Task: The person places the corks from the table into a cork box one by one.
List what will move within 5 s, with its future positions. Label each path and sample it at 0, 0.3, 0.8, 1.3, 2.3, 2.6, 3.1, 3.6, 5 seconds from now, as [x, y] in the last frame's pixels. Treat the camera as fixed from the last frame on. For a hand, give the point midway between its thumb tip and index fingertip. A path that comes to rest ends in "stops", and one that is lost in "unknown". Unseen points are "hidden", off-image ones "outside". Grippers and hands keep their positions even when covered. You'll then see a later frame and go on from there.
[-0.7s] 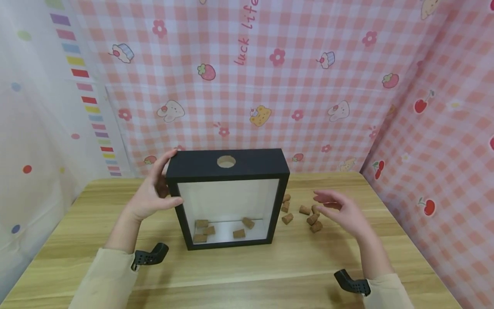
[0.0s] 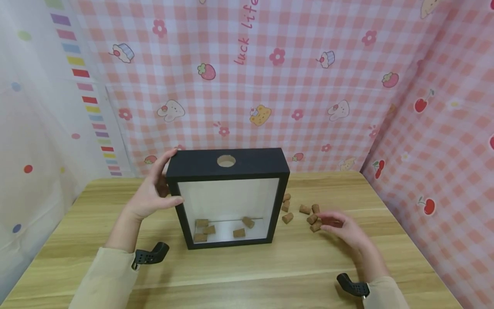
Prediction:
brown cork: [316, 226] [317, 226] [317, 227] [317, 228] [318, 189] [315, 168] [273, 149] [232, 155] [201, 228]
right hand: [314, 218] [313, 221] [314, 223] [314, 223] [316, 184] [314, 165] [273, 147] [228, 154] [299, 167]

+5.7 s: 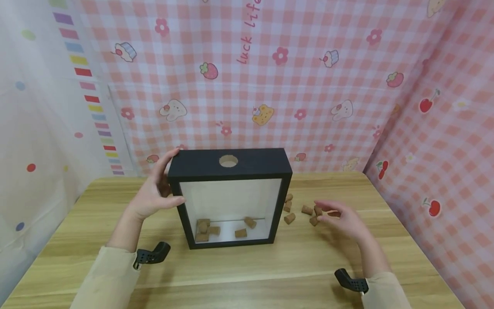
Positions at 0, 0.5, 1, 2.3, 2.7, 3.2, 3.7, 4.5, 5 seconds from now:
brown cork: [314, 221] [314, 221] [315, 220] [316, 195] [314, 169] [291, 148] [249, 153] [228, 159] [242, 221]
right hand: [312, 207] [311, 216] [311, 217] [314, 194] [313, 169] [290, 150] [248, 152] [227, 156] [257, 150]

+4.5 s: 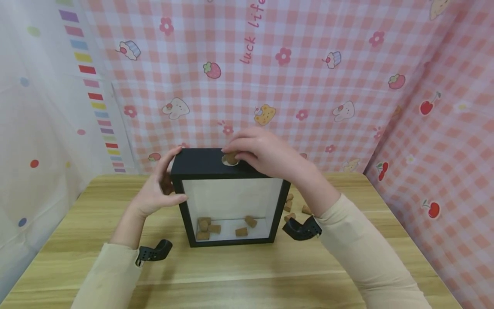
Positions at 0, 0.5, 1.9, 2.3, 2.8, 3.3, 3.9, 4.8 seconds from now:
brown cork: [230, 158] [244, 220] stops
brown cork: [319, 210] [319, 210] [319, 210] [319, 210] [320, 210] [320, 210] [322, 205] [322, 162]
right hand: [230, 155] [260, 149] [323, 201] [318, 203] [315, 205] [316, 206] [317, 202] [316, 162]

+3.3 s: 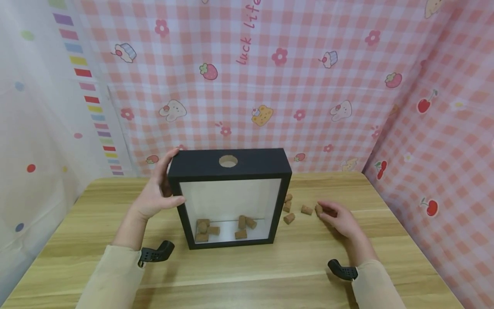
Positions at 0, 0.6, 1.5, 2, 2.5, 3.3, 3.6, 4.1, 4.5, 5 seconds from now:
brown cork: [319, 209] [321, 205] [319, 162] [296, 141] [253, 144] [228, 157] [232, 223] stops
right hand: [315, 206] [316, 202] [313, 162] [295, 142] [253, 144] [227, 155] [240, 149] [287, 153] [303, 181] [306, 197]

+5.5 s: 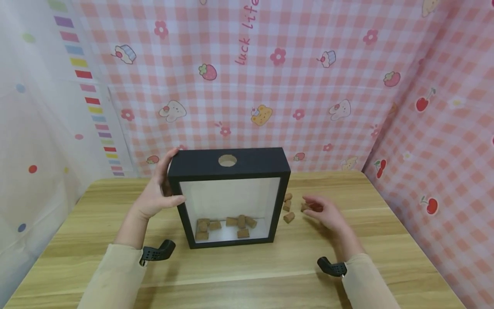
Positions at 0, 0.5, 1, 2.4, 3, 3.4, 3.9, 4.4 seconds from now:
brown cork: [305, 207] [305, 208] [310, 209] [306, 147] [266, 145] [240, 155] [228, 154] [232, 231]
right hand: [300, 202] [301, 204] [306, 205] [303, 148] [266, 147] [239, 154] [226, 155] [238, 148]

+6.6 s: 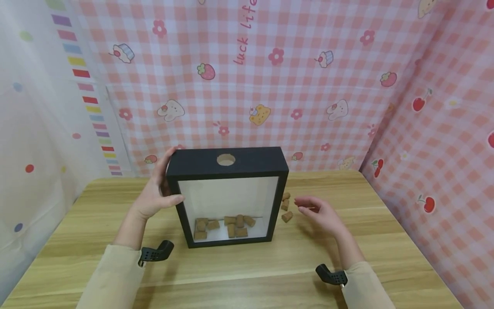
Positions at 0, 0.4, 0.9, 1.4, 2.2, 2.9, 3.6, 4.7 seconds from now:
brown cork: [287, 216] [287, 216] [287, 216] [300, 179] [254, 148] [228, 153] [211, 229] [211, 229]
right hand: [294, 202] [290, 207] [283, 214] [297, 178] [254, 148] [227, 151] [268, 139] [286, 196]

